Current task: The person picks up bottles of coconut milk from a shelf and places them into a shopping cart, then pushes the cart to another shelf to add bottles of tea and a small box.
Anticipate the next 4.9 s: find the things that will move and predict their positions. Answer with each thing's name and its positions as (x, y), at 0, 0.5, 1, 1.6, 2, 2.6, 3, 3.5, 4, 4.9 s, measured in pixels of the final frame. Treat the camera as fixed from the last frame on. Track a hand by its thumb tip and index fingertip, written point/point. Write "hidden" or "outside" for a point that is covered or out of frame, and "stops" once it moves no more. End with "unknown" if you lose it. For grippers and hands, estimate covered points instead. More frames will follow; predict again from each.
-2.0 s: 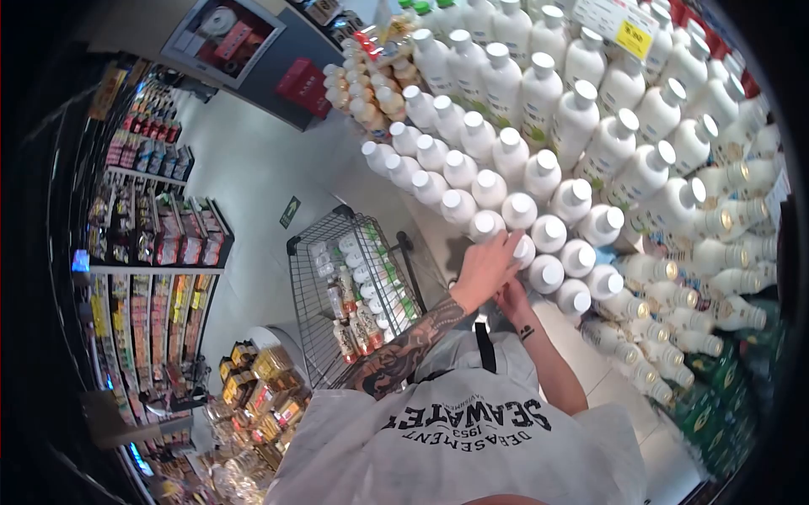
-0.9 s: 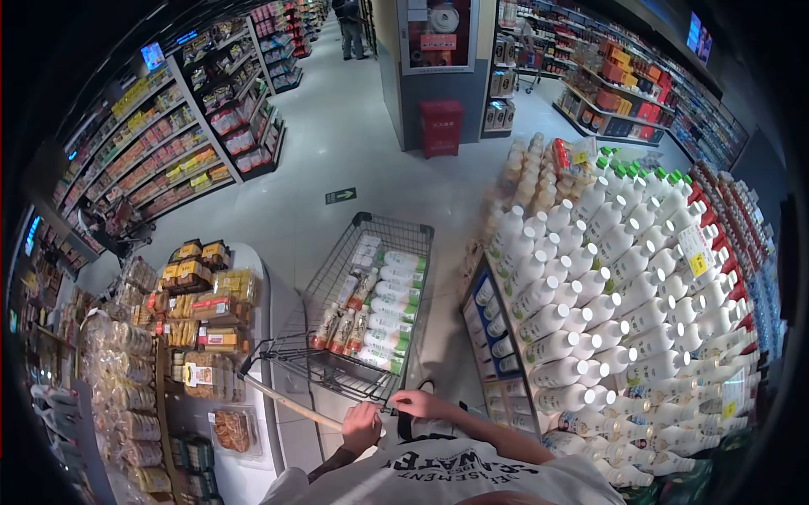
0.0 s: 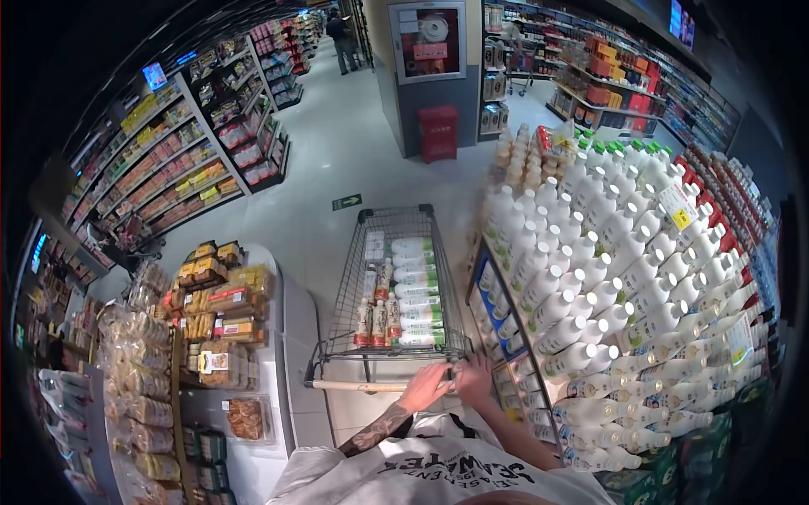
wire shopping cart: (394, 293) (380, 273) (371, 232) (398, 178) (412, 158) (428, 131) (437, 115) (463, 104) (490, 99) (539, 91)
left hand: (448, 381)/(449, 367) (354, 377)/(354, 372) (338, 322)/(340, 318) (349, 249)/(353, 248) (349, 215)/(352, 217) (363, 173)/(367, 177) (380, 152)/(383, 154) (406, 132)/(409, 135) (435, 119)/(438, 122) (497, 104)/(500, 107)
right hand: (460, 373)/(461, 363) (447, 356)/(448, 355) (432, 312)/(434, 313) (429, 246)/(432, 248) (419, 215)/(426, 213) (423, 176)/(428, 174) (432, 157)/(436, 155) (453, 139)/(457, 138) (479, 128)/(482, 128) (533, 117)/(535, 117)

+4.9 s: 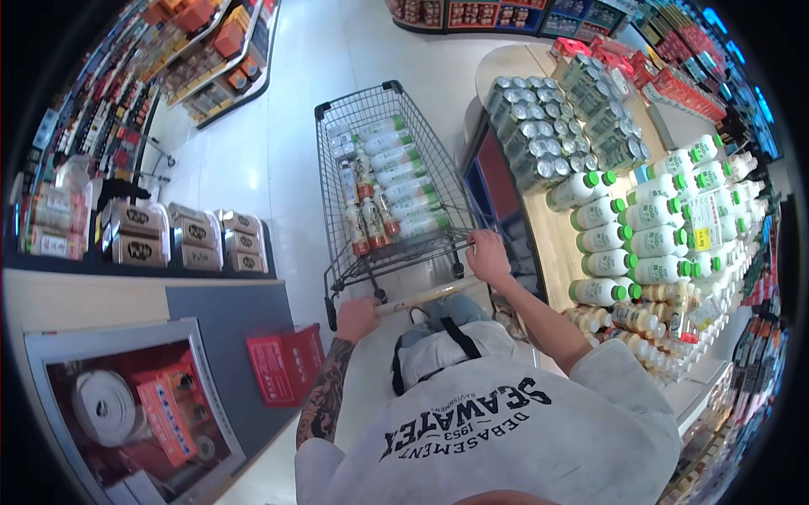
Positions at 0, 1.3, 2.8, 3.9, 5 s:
wire shopping cart: (386, 187) (338, 33) outside outside outside
left hand: (374, 316)/(379, 307) (283, 91)/(289, 91) (297, 10)/(300, 9) outside outside
right hand: (473, 247)/(473, 242) (355, 56)/(356, 54) outside outside outside

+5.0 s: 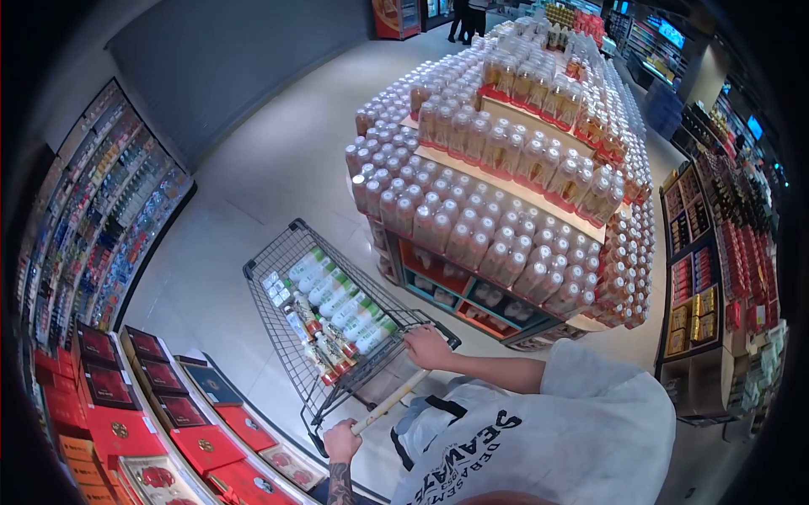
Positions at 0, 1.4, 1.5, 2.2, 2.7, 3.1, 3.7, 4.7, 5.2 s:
wire shopping cart: (329, 316) (253, 196) (252, 192) (267, 165) (280, 149) (290, 142) (296, 126) (322, 107) (331, 97)
left hand: (354, 432)/(355, 425) (223, 267)/(229, 266) (222, 262)/(228, 261) (221, 213)/(226, 214) (234, 193)/(239, 193) (246, 178)/(250, 178) (258, 157)/(261, 157) (286, 129)/(289, 130) (296, 115)/(299, 116)
right hand: (409, 348)/(409, 344) (284, 229)/(285, 222) (282, 224)/(284, 219) (278, 194)/(281, 190) (289, 175)/(291, 171) (302, 161)/(304, 159) (308, 143)/(311, 139) (327, 121)/(330, 119) (333, 110)/(337, 107)

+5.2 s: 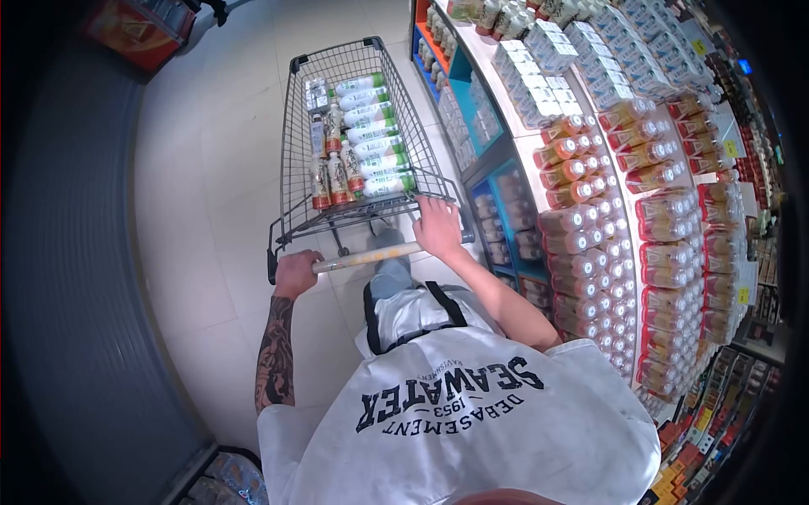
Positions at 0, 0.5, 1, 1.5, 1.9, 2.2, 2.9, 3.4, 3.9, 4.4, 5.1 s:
wire shopping cart: (354, 145) (318, 84) (320, 57) (332, 43) (341, 39) stops
milk tea bottle with red base: (353, 169) (353, 169) (353, 169) (353, 169) (353, 169) (335, 93) (347, 63) (422, 27) (488, 22) stops
milk tea bottle with red base: (319, 182) (319, 182) (319, 182) (319, 182) (319, 182) (319, 182) (319, 182) (319, 182) (319, 182) (307, 91) (319, 88)
left hand: (313, 269)/(320, 263) (267, 194)/(273, 169) (352, 129)/(350, 106) (341, 119)/(344, 109) (340, 83)/(332, 80) (345, 85)/(330, 81) (353, 55)/(351, 48) (407, 19)/(419, 3) (349, 44)/(348, 36) (319, 78)/(310, 71) (319, 80)/(318, 76)
right hand: (420, 221)/(420, 200) (353, 178)/(349, 159) (375, 127)/(367, 128) (429, 79)/(426, 81) (437, 63)/(437, 64) (417, 61)/(418, 62) (400, 29)/(407, 21) (411, 12)/(421, 9) (488, 8)/(496, 12) (491, 9)/(504, 13) (415, 41)/(418, 45)

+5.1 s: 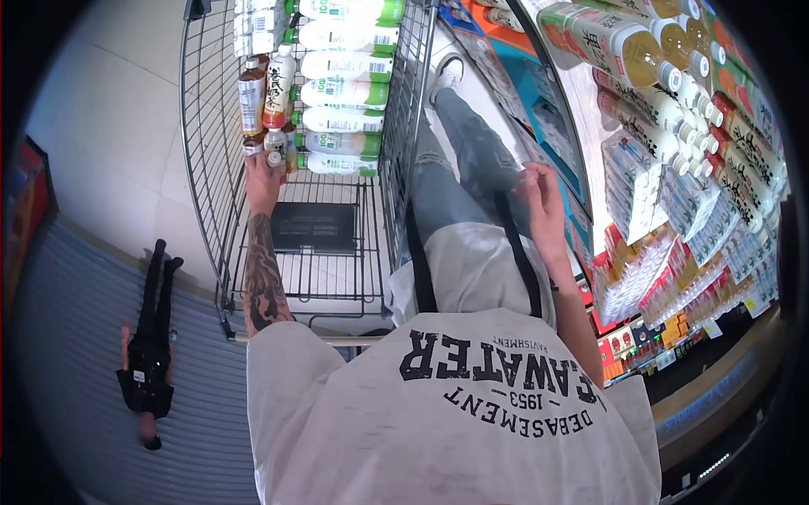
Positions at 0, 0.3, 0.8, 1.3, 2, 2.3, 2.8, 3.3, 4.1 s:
milk tea bottle with red base: (272, 154) (310, 159) (450, 173) (625, 214) (647, 160) stops
milk tea bottle with red base: (278, 90) (278, 90) (278, 90) (278, 90) (278, 90) (278, 90) (278, 90) (291, 73) (467, 173)
left hand: (277, 164)/(269, 153) (314, 167)/(309, 150) (490, 249)/(525, 223) (631, 250)/(668, 225) (576, 197)/(588, 174) (525, 174)/(533, 152) (288, 114)/(280, 105) (306, 87)/(277, 79) (459, 191)/(487, 143)
right hand: (530, 177)/(525, 166) (522, 179)/(515, 171) (511, 255)/(545, 192) (612, 214)/(641, 199) (641, 165)/(666, 166) (643, 164)/(668, 167) (581, 200)/(606, 187) (525, 213)/(535, 193) (509, 221)/(541, 176)

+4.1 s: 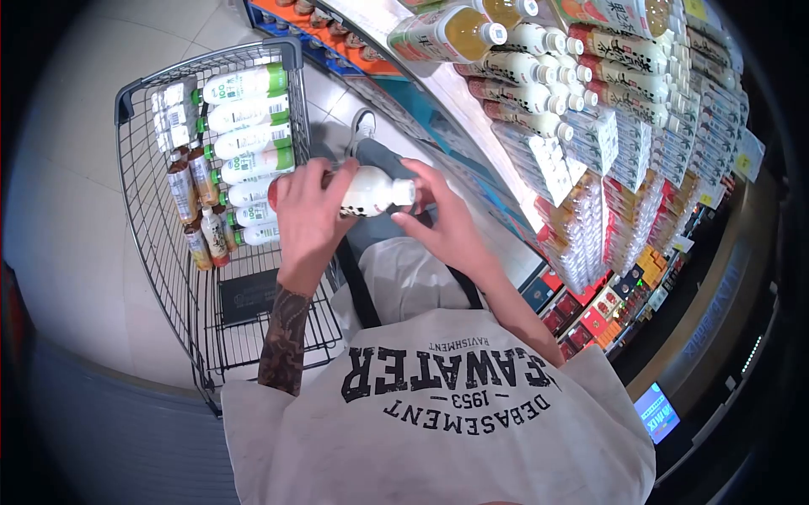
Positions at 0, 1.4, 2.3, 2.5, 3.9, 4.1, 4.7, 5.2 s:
wire shopping cart: (225, 208) (225, 208) (225, 208) (225, 208) (225, 208) (225, 208) (241, 241) (246, 234)
milk tea bottle with red base: (354, 193) (490, 96) stops
milk tea bottle with red base: (215, 237) (213, 229) (250, 217) (262, 222) (503, 121) (507, 122) (504, 116) (504, 116)
left hand: (352, 210)/(354, 161) (222, 218)/(200, 211) (261, 221)/(254, 210) (265, 219)/(260, 209) (547, 153)/(554, 139) (554, 156)/(570, 142) (326, 248)/(317, 231) (310, 265)/(307, 256)
right hand: (398, 217)/(409, 169) (516, 125)/(550, 112) (414, 205)/(412, 196) (407, 206)/(404, 196) (510, 152)/(500, 134) (508, 145)/(505, 130) (468, 184)/(455, 169) (449, 194)/(436, 189)

